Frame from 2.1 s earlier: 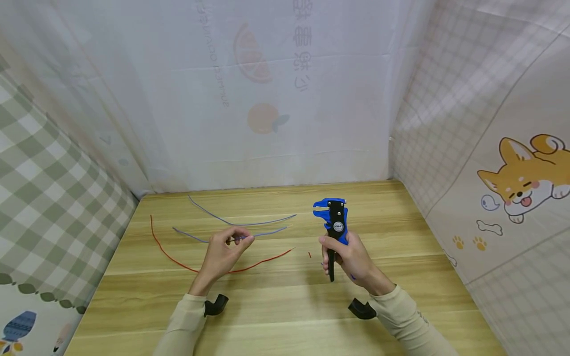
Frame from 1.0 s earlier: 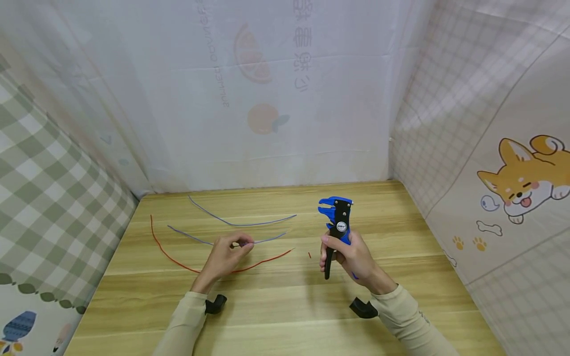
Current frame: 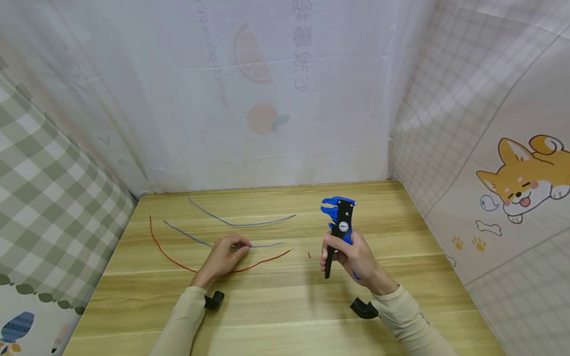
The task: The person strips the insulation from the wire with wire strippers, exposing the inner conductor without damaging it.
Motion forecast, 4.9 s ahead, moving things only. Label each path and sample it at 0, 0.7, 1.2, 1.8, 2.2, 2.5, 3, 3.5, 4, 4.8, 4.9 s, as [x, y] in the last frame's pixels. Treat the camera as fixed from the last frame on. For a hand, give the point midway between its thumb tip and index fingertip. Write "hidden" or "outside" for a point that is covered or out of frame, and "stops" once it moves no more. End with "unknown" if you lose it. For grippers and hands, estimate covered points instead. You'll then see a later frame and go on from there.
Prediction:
left hand: [255, 249] [257, 247] [259, 251] [259, 253] [261, 252] [262, 245] [263, 229] [269, 223] stops

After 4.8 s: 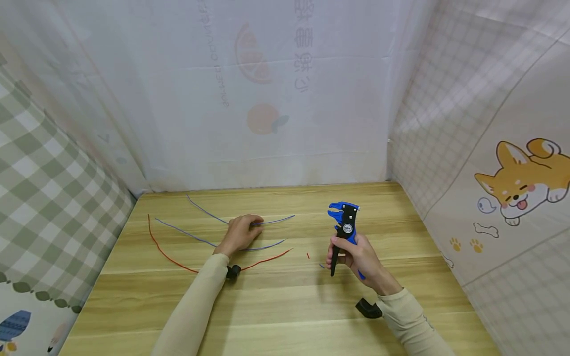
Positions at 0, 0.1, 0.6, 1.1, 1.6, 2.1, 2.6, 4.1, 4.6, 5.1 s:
blue and black wire stripper: [346, 230] [347, 230] [347, 231] [346, 232] [346, 231] [346, 232] [343, 232] [331, 238] [329, 238] [326, 237]
blue wire: [237, 224] [237, 224] [238, 225] [241, 226] [240, 223] [246, 220] [253, 216] [259, 215] stops
right hand: [337, 241] [337, 241] [338, 242] [338, 242] [338, 242] [337, 242] [335, 243] [322, 255] [320, 254] [317, 254]

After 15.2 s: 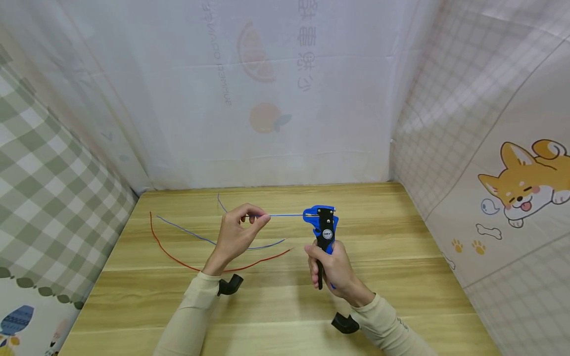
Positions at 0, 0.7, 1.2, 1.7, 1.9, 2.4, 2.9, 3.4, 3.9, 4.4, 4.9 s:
blue and black wire stripper: [326, 237] [326, 237] [326, 237] [326, 237] [329, 236] [338, 233] [341, 232] [343, 230] [349, 227] [351, 223] [343, 219]
blue wire: [262, 216] [261, 215] [261, 216] [261, 216] [261, 216] [245, 212] [238, 211] [239, 213] [240, 219] [239, 228] [236, 230]
left hand: [272, 219] [271, 220] [272, 221] [271, 220] [271, 220] [257, 216] [250, 215] [252, 216] [257, 221] [261, 230] [259, 232]

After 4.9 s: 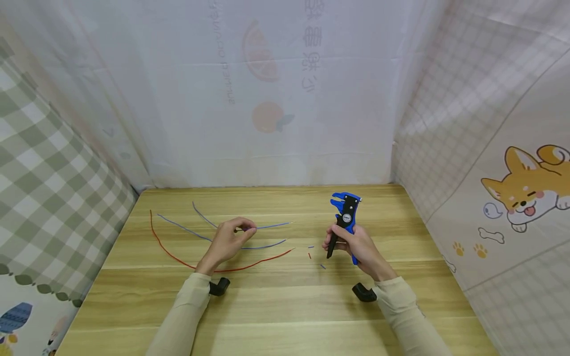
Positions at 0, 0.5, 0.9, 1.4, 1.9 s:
blue and black wire stripper: [346, 221] [340, 214] [333, 209] [322, 208] hidden
right hand: [336, 229] [334, 221] [330, 218] [321, 215] unknown

